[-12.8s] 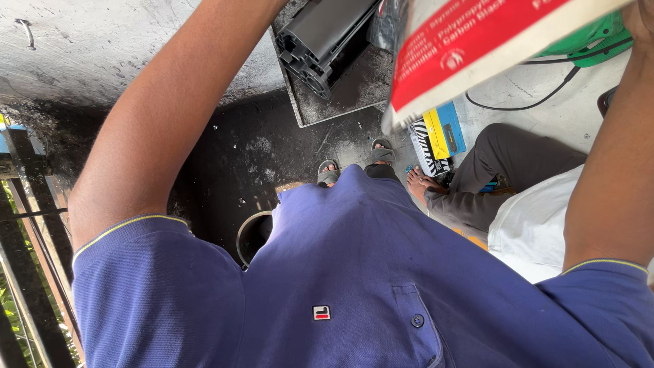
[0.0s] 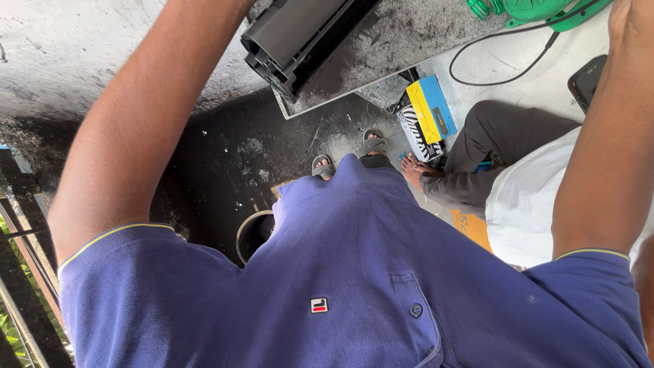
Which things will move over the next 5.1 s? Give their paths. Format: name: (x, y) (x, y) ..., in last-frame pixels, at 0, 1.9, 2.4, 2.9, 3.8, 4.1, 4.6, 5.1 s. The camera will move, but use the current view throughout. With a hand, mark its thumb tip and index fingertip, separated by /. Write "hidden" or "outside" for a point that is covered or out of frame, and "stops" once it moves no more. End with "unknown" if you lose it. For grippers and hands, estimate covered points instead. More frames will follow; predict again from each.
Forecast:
black toner cartridge: hidden hidden hidden (280, 139) (327, 103) (320, 106) (324, 110) (316, 108)
red and white toner powder bag: hidden (187, 253) (221, 328) stops

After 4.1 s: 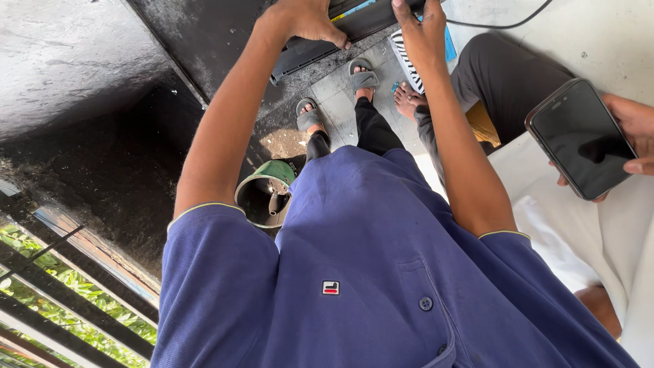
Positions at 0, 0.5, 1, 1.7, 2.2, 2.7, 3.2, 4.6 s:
black toner cartridge: (353, 22) (356, 27) (352, 26) (343, 29) (349, 30) (340, 37) stops
left hand: (343, 52)/(334, 5) (344, 43)/(323, 27) (329, 23)/(313, 4) (291, 47)/(259, 29) (289, 52)/(261, 36) (284, 45)/(260, 36) (287, 48)/(258, 30) (277, 44)/(268, 54)
right hand: (397, 2)/outside outside/(413, 1) outside/(410, 0) (395, 17)/outside (400, 18)/outside (403, 20)/outside (401, 22)/outside (397, 9)/(408, 5)

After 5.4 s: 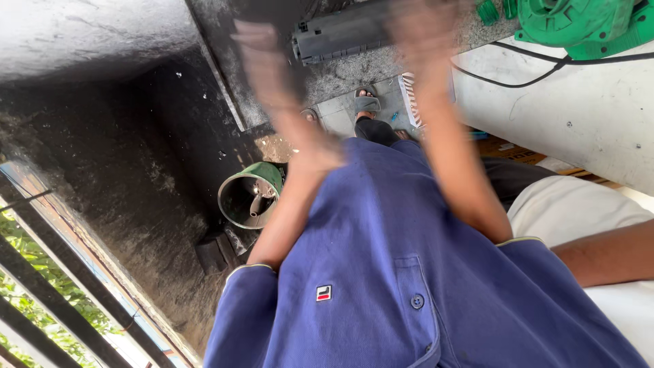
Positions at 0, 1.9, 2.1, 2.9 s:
black toner cartridge: (363, 31) (363, 31) (363, 31) (346, 43)
green electric air blower: (582, 22) (582, 22) (582, 22) (544, 47)
right hand: (485, 14)/outside (459, 68)/(459, 61) (483, 71)/(485, 64) (568, 79)/(602, 57)

